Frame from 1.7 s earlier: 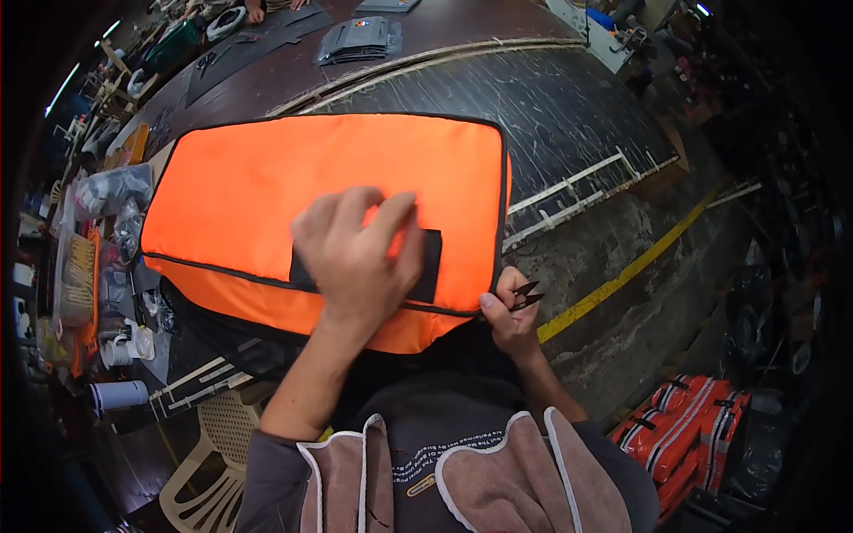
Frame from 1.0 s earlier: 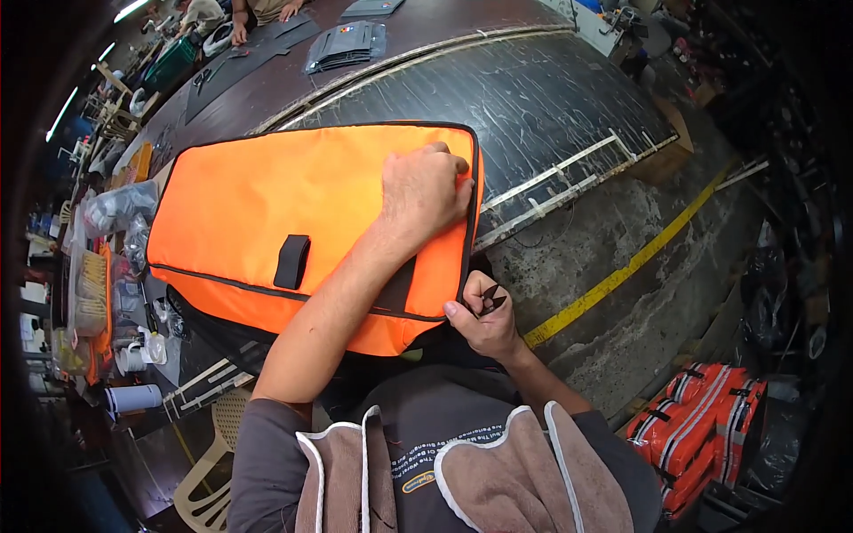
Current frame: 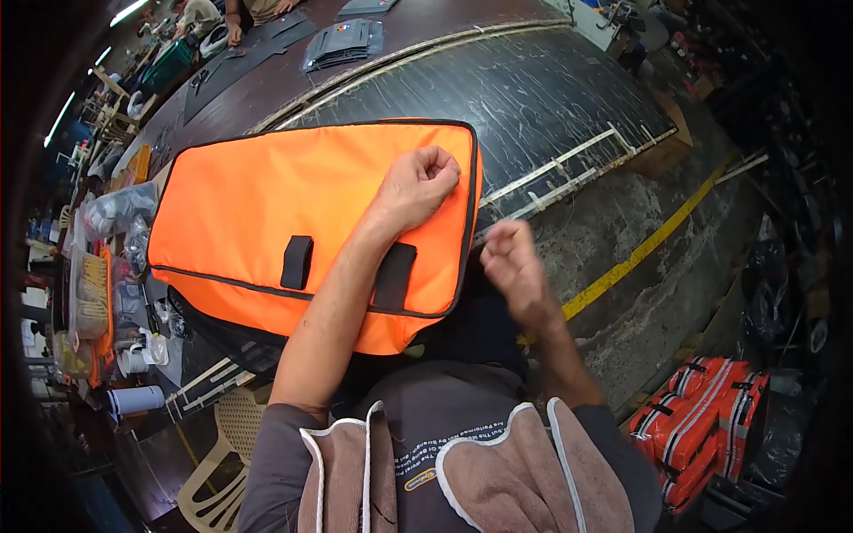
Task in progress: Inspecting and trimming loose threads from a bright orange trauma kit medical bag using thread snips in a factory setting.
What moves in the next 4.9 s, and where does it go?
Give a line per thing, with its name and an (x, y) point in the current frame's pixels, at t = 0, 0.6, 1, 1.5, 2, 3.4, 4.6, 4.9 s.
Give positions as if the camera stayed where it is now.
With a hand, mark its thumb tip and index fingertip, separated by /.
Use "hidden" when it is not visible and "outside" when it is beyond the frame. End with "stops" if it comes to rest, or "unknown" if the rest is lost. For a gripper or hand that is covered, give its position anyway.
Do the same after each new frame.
orange medical bag with black mesh flap: (317, 227) (315, 226) (306, 245) (255, 264) (248, 268) (264, 271) (245, 273) (240, 264)
black thread snips: (485, 237) (488, 181) (533, 192) (507, 265) (511, 261) (506, 263) (514, 266) (516, 262)
left hand: (454, 169)/(451, 179) (462, 167)/(458, 173) (290, 157)/(311, 189) (213, 305)/(211, 301) (246, 293)/(237, 271) (312, 269)/(307, 204) (369, 300)/(369, 285) (249, 315)/(251, 320)
right hand: (480, 261)/(491, 241) (484, 185)/(493, 174) (509, 196)/(527, 183) (470, 268)/(488, 274) (477, 258)/(492, 270) (473, 259)/(486, 269) (481, 261)/(495, 272) (484, 256)/(500, 272)

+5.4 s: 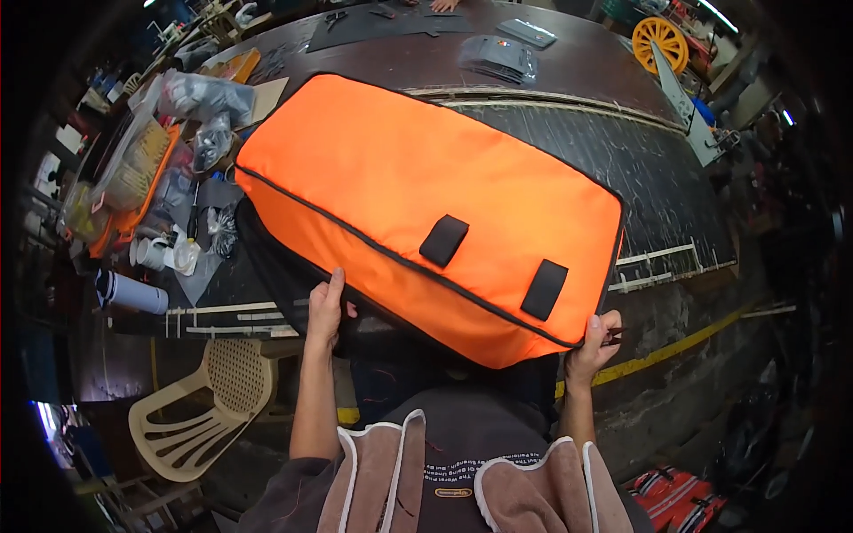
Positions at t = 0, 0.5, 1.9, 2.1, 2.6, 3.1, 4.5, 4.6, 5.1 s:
orange medical bag with black mesh flap: (429, 220) (427, 227) (490, 200) (475, 198) (478, 203) (477, 205) (480, 208) (480, 209) (475, 213)
black thread snips: (612, 336) (593, 346) (661, 275) (622, 268) (613, 274) (612, 273) (600, 273) stops
left hand: (338, 266)/(346, 290) (335, 283)/(349, 294) (320, 180)/(327, 210) (309, 148)/(304, 162) (306, 158)/(312, 167) (313, 144)/(309, 153) (310, 150)/(309, 146) (309, 148)/(308, 147) (297, 143)/(300, 153)
right hand: (593, 315)/(595, 336) (583, 339)/(572, 321) (647, 252)/(649, 254) (607, 251)/(614, 248) (597, 258)/(608, 262) (596, 259)/(607, 264) (584, 262)/(597, 260) stops

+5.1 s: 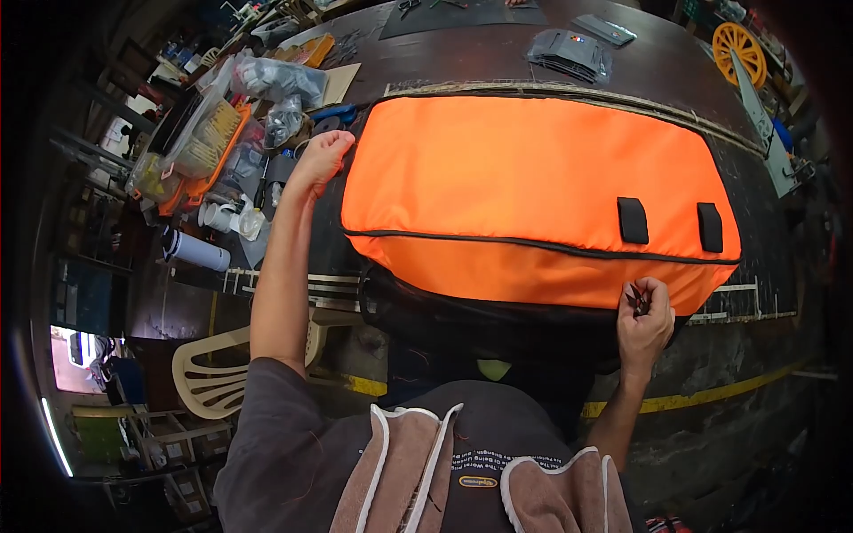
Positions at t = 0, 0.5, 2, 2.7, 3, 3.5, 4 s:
black thread snips: (640, 300) (462, 118) (376, 147) (378, 143) (386, 140) stops
left hand: (350, 133)/(353, 142) (355, 141)/(361, 131) (354, 144)/(354, 143) (331, 144)/(335, 147) (359, 155)/(349, 157) (353, 154)/(353, 155) (356, 155)/(356, 146)
right hand: (626, 288)/(641, 283) (454, 127)/(461, 116) (373, 151)/(376, 146) (372, 150)/(378, 144) (378, 144)/(386, 136) stops

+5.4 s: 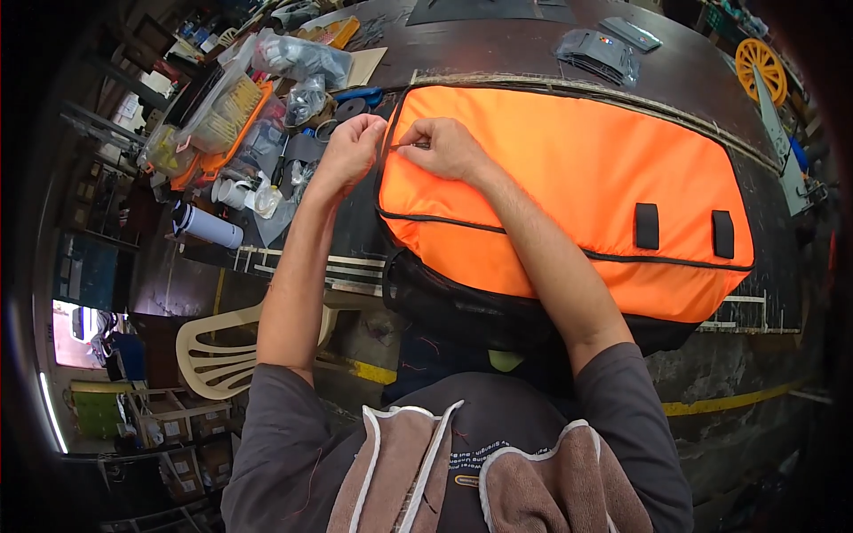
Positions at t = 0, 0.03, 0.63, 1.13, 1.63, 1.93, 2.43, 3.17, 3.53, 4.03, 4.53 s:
orange medical bag with black mesh flap: (562, 211) (562, 210) (562, 214) (562, 214) (562, 214) (566, 220) (567, 221) (564, 233) (581, 224) (570, 222) (562, 209)
black thread snips: (407, 145) (406, 145) (442, 123) (719, 369) (638, 341) (540, 319) (633, 363) (679, 352) (703, 378) (767, 296) (721, 304)
left hand: (381, 119)/(387, 130) (382, 120)/(387, 131) (326, 107)/(333, 120) (382, 227)/(370, 198) (470, 286)/(475, 280) (509, 296)/(511, 290) (417, 281)/(404, 288) (340, 276)/(375, 272) (339, 242)/(348, 186) (328, 157)/(352, 142) (406, 234)/(397, 225)
right hand: (402, 150)/(406, 145) (402, 151)/(405, 145) (426, 133)/(430, 122) (716, 336)/(706, 361) (620, 323)/(622, 327) (534, 311)/(539, 298) (624, 338)/(622, 348) (672, 332)/(668, 335) (705, 352)/(697, 361) (771, 270)/(771, 254) (723, 289)/(715, 280)

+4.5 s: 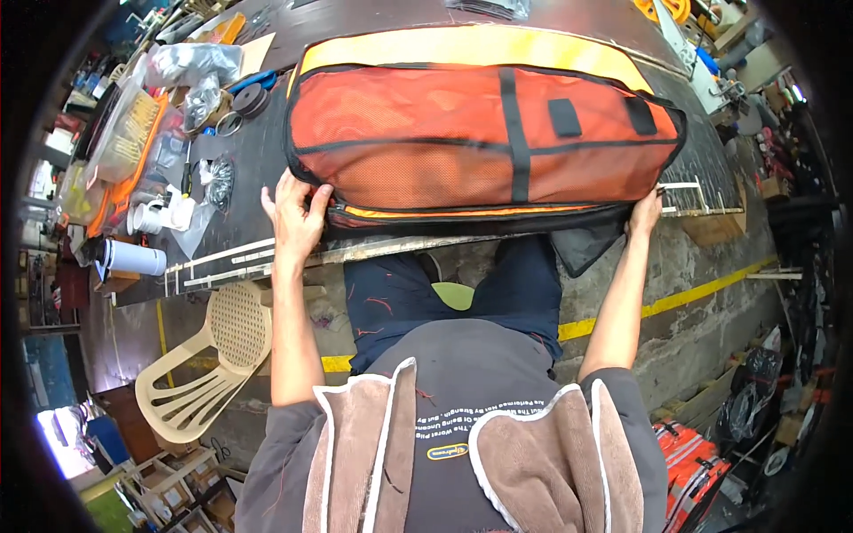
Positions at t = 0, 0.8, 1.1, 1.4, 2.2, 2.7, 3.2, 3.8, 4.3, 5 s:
orange medical bag with black mesh flap: (477, 133) (481, 132) (474, 136) (474, 124) (509, 130) (495, 121) (495, 119) (496, 125) (491, 126) (479, 122)
black thread snips: (658, 193) (722, 142) hidden hidden hidden (631, 153) (639, 157) (622, 92) (588, 70) (588, 50)
left hand: (327, 190)/(316, 184) (275, 122)/(273, 121) (277, 90)/(277, 95) (283, 114)/(273, 103) (320, 103)/(279, 43) (510, 125)/(497, 85) (469, 84)/(461, 71) (465, 74)/(461, 58) (460, 89)/(462, 66) (446, 105)/(464, 76)
right hand: (657, 178)/(646, 174) (738, 115)/(718, 97) (705, 47)/(693, 39) (577, 84)/(572, 50) (688, 172)/(693, 147) (621, 138)/(630, 120) (627, 136)/(637, 120) (604, 83)/(614, 76) (569, 61)/(582, 59) (564, 46)/(580, 44)

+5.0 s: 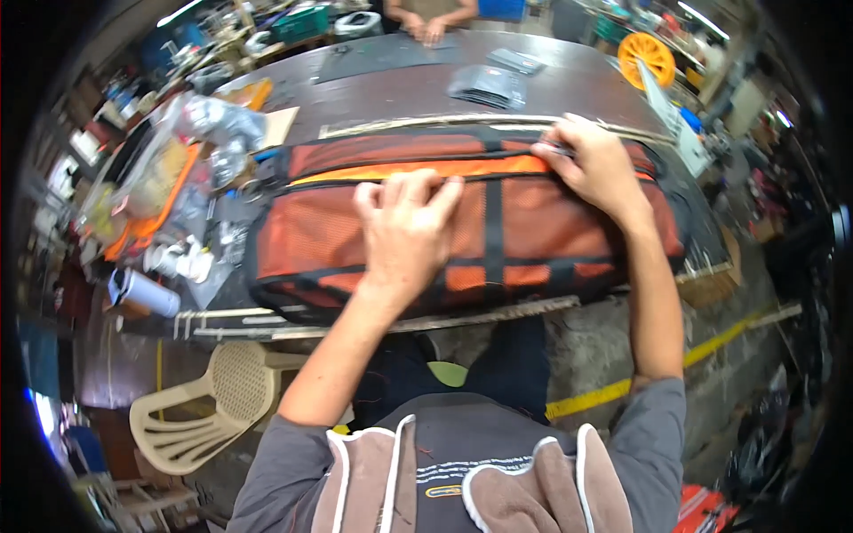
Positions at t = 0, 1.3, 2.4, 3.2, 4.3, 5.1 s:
black thread snips: (560, 149) hidden (665, 321) (729, 264) hidden hidden
left hand: (439, 209)/(454, 184) (281, 250)/(270, 239) (287, 290)/(289, 280) (220, 196)/(218, 172) (332, 280)/(311, 265) (329, 283)/(302, 266)
right hand: (538, 149)/(553, 144) (644, 279)/(667, 273) (648, 306)/(650, 314) (716, 236)/(701, 229) (631, 288)/(615, 288) (629, 290)/(614, 290)

